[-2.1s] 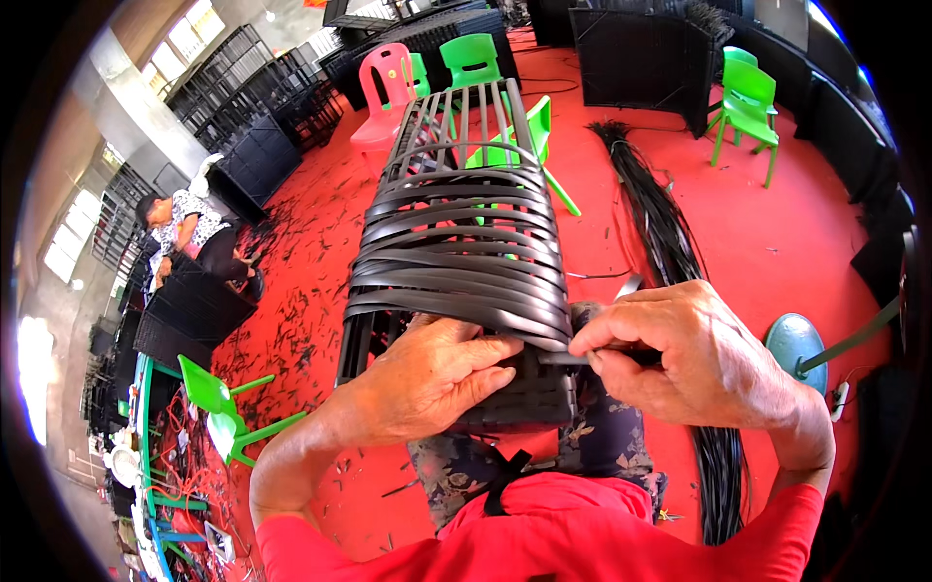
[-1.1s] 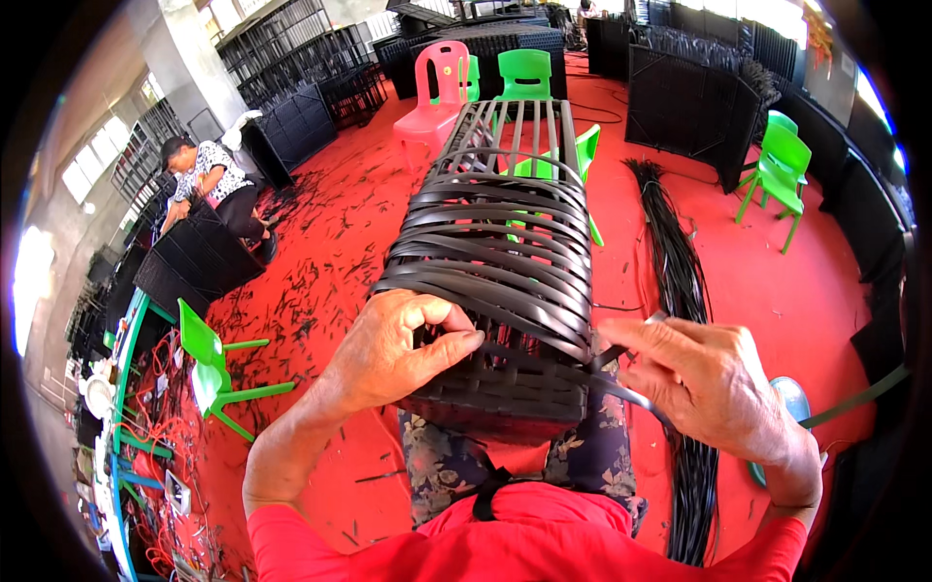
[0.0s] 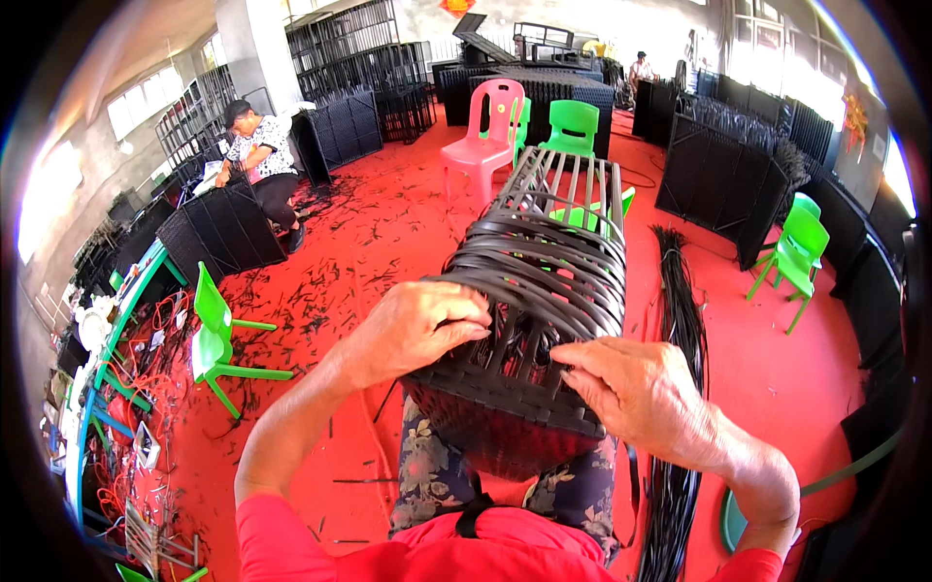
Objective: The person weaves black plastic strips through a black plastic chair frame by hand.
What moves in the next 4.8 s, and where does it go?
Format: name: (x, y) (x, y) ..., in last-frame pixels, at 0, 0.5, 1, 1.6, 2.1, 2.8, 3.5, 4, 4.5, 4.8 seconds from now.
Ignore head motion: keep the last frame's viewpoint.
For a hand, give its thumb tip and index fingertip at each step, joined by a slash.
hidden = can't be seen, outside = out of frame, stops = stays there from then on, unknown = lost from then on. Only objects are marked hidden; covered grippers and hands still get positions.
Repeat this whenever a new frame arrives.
black woven chair frame: (536, 298) (519, 304) (528, 299) (551, 300) (558, 305) (550, 293) (547, 290) (545, 288) (509, 291) (528, 296)
single black plastic strip: (524, 346) (615, 406) (615, 406) (615, 406) (615, 406) (615, 406) (597, 377) (535, 336) (527, 357) (544, 333)
bunch of black plastic strips: (539, 265) (519, 252) (504, 239) (521, 234) (554, 210) (547, 226) stops
left hand: (483, 332)/(485, 312) (474, 277)/(469, 228) (461, 275)/(446, 232) (465, 249)/(469, 240) (510, 260)/(511, 231) (490, 331)/(485, 326) (550, 342)/(549, 328) (519, 363)/(499, 356) (521, 369)/(520, 357) (522, 313)/(520, 348)
right hand: (574, 379)/(568, 350) (557, 320)/(533, 279) (551, 274)/(526, 219) (573, 269)/(550, 212) (576, 271)/(572, 219) (555, 287)/(556, 237) (606, 339)/(589, 325) (571, 332)/(548, 335) (537, 376)/(537, 353) (568, 355)/(560, 331)

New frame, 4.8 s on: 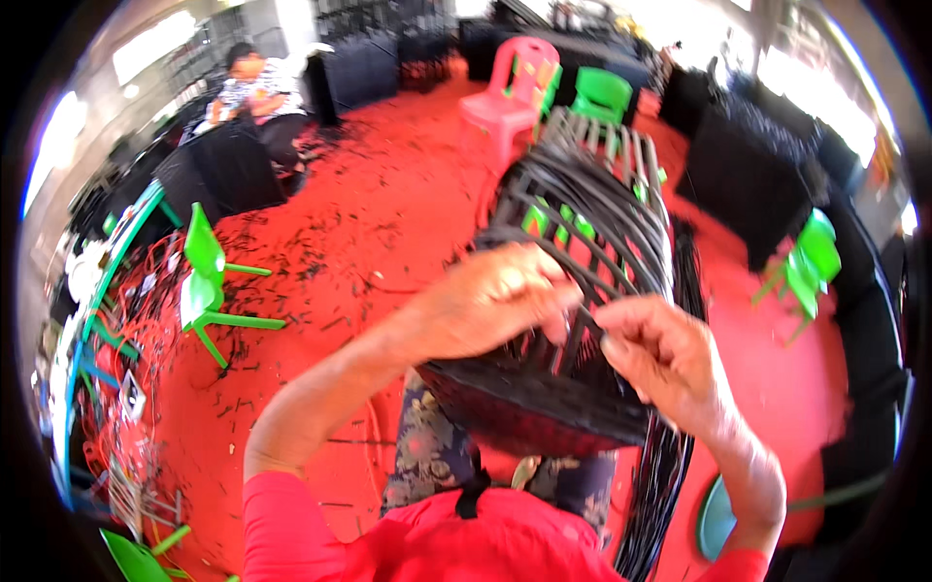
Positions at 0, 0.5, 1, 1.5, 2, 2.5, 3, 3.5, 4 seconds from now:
black woven chair frame: (575, 276) (595, 277) (593, 280) (614, 289) (657, 298) (668, 297) (680, 303) (681, 304) (671, 298)
single black plastic strip: (585, 320) (596, 356) (568, 341) (572, 345) (618, 362) (632, 370) (617, 365) (620, 373) (616, 378)
left hand: (568, 295)/(555, 331) (563, 349)/(577, 336) (547, 322)/(541, 317) (540, 349)/(541, 332) (593, 353)/(610, 334) (614, 367)/(617, 354) (587, 342)/(579, 351) (581, 345)/(569, 370) (575, 355)/(558, 378)
right hand: (608, 349)/(603, 321) (635, 368)/(635, 357) (611, 359)/(602, 332) (597, 356)/(590, 339) (649, 369)/(639, 358) (659, 382)/(658, 370) (658, 361)/(647, 352) (677, 356)/(659, 355) (680, 361)/(662, 364)

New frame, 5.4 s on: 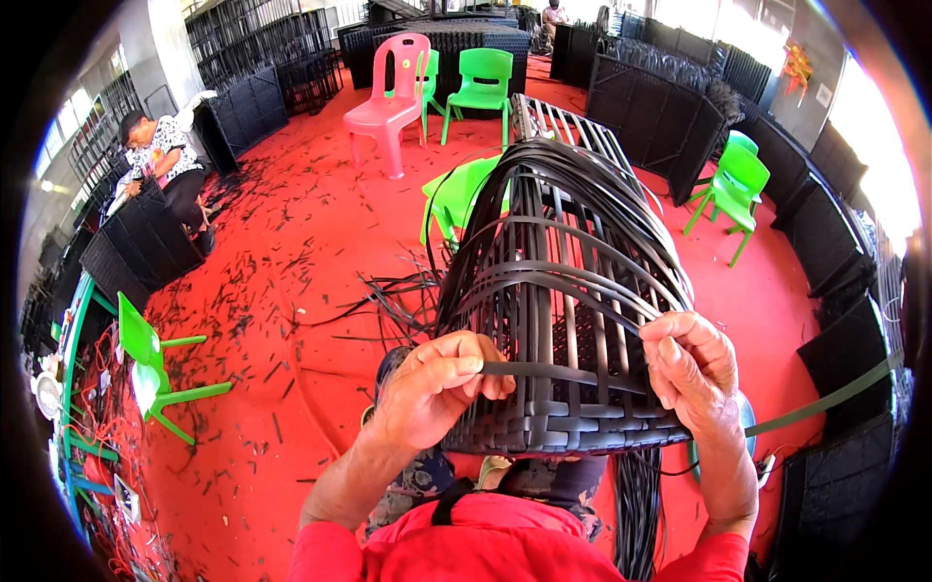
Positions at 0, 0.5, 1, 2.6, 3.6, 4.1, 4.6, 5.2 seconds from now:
black woven chair frame: (561, 269) (573, 278) (574, 277) (536, 291) (541, 307) (538, 315) (542, 317) (551, 322)
single black plastic strip: (546, 371) (547, 376) (541, 364) (576, 382) (594, 369) (561, 388) (569, 376) (582, 387)
left hand: (463, 352)/(460, 385) (477, 360)/(470, 390) (513, 362)/(511, 385) (543, 375)/(526, 413) (589, 369)/(606, 375) (543, 385)/(542, 401) (552, 369)/(579, 375) (575, 386)/(594, 382)
right hand: (665, 337)/(641, 331) (608, 333)/(585, 328) (573, 369)/(564, 357) (617, 346)/(604, 334) (609, 367)/(618, 359) (574, 370)/(577, 359) (578, 365)/(581, 361) (589, 384)/(585, 370)

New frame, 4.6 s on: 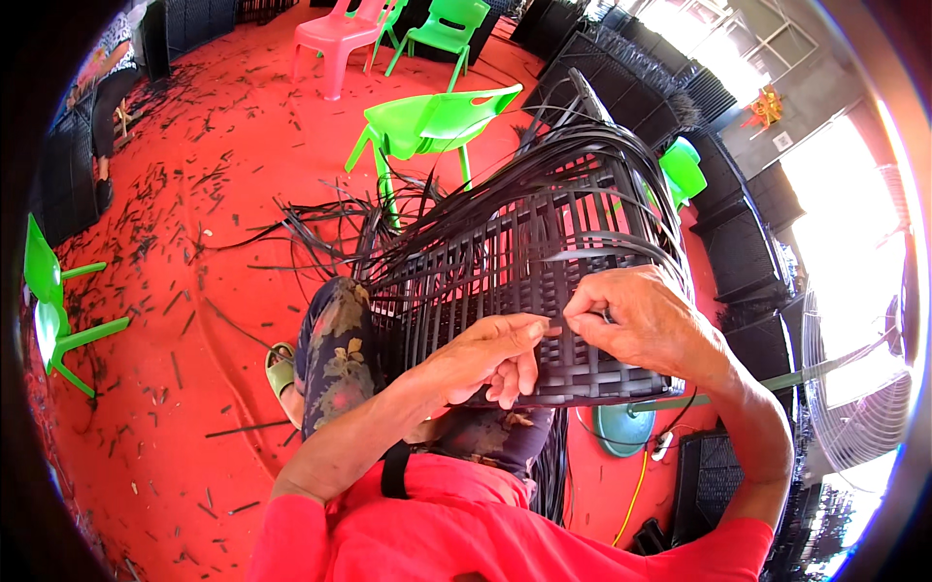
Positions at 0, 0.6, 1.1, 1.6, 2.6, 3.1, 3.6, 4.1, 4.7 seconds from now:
black woven chair frame: (536, 262) (538, 269) (533, 267) (523, 268) (513, 282) (511, 288) (519, 289) (516, 289) (512, 294)
single black plastic strip: (558, 329) (565, 341) (515, 358) (519, 333) (492, 359) (471, 354) (496, 340) (489, 356) (454, 364)
left hand: (538, 319)/(556, 329) (558, 339)/(568, 337) (484, 357)/(478, 371) (493, 326)/(515, 329) (468, 361)/(466, 371) (453, 341)/(463, 356) (475, 339)/(488, 331) (484, 348)/(485, 355) (423, 363)/(418, 363)
right hand: (582, 318)/(580, 314) (578, 339)/(576, 324) (541, 334)/(535, 323) (533, 321)/(534, 311) (531, 326)/(523, 316) (486, 346)/(489, 345) (517, 328)/(526, 321) (505, 332)/(505, 337) (463, 338)/(465, 340)

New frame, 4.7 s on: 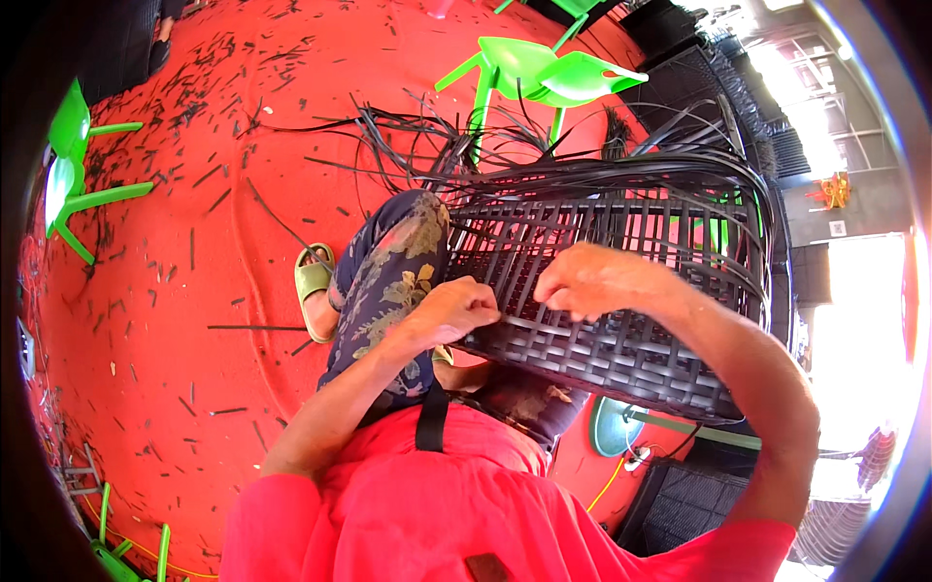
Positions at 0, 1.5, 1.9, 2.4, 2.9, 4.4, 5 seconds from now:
black woven chair frame: (612, 276) (593, 273) (591, 272) (582, 268) stops
single black plastic strip: (524, 323) (552, 302) (542, 312) (510, 324) (497, 301) (482, 290) (486, 293)
left hand: (493, 313)/(486, 310) (536, 309)/(558, 300) (536, 307)/(540, 312) (488, 317)/(481, 318) (489, 278)/(489, 296) (472, 269)/(471, 280) (481, 296)/(493, 293)
right hand: (557, 304)/(553, 305) (570, 300)/(569, 293) (560, 302)/(560, 299) (543, 291)/(541, 297) (508, 303)/(513, 306) (488, 287)/(489, 286) (493, 292)/(500, 293)

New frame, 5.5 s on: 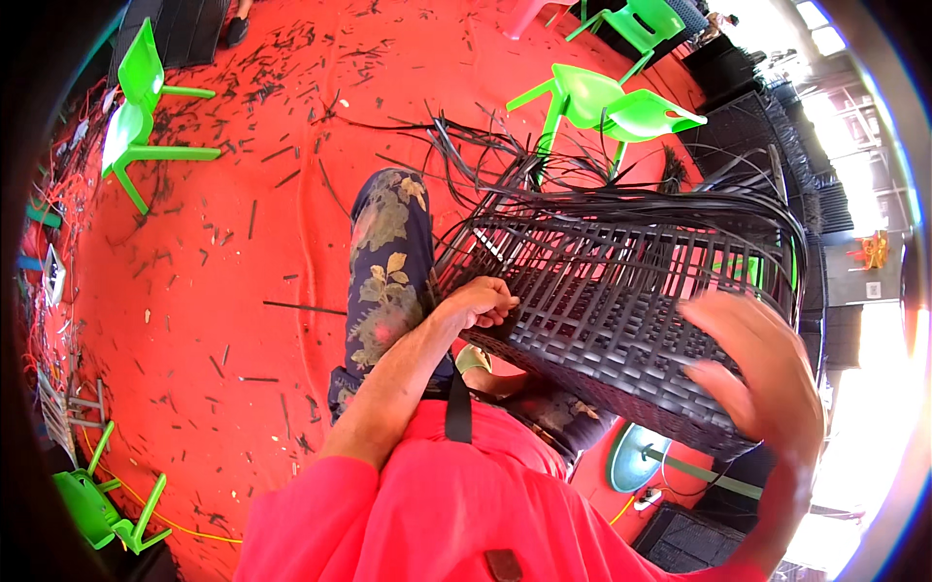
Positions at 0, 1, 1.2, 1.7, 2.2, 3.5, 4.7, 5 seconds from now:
black woven chair frame: (626, 298) (642, 301) (639, 310) (643, 312) (648, 306) (640, 297) (718, 227) (718, 221)
single black plastic strip: (527, 313) (382, 247) (420, 266) (429, 305) (431, 307) (405, 277) hidden hidden
left hand: (520, 295)/(507, 297) (336, 180)/(335, 177) (465, 291)/(476, 273) (422, 298)/(423, 292) (461, 315)/(469, 304) (435, 306)/(437, 292) (627, 255)/(628, 198) (617, 209)/(611, 170)
right hand: (692, 372)/(694, 306) (718, 451)/(782, 434) (718, 457)/(781, 437) (698, 447)/(776, 430) (705, 445)/(779, 427) (699, 438)/(778, 401) (658, 438)/(697, 393) (659, 376)/(686, 350)

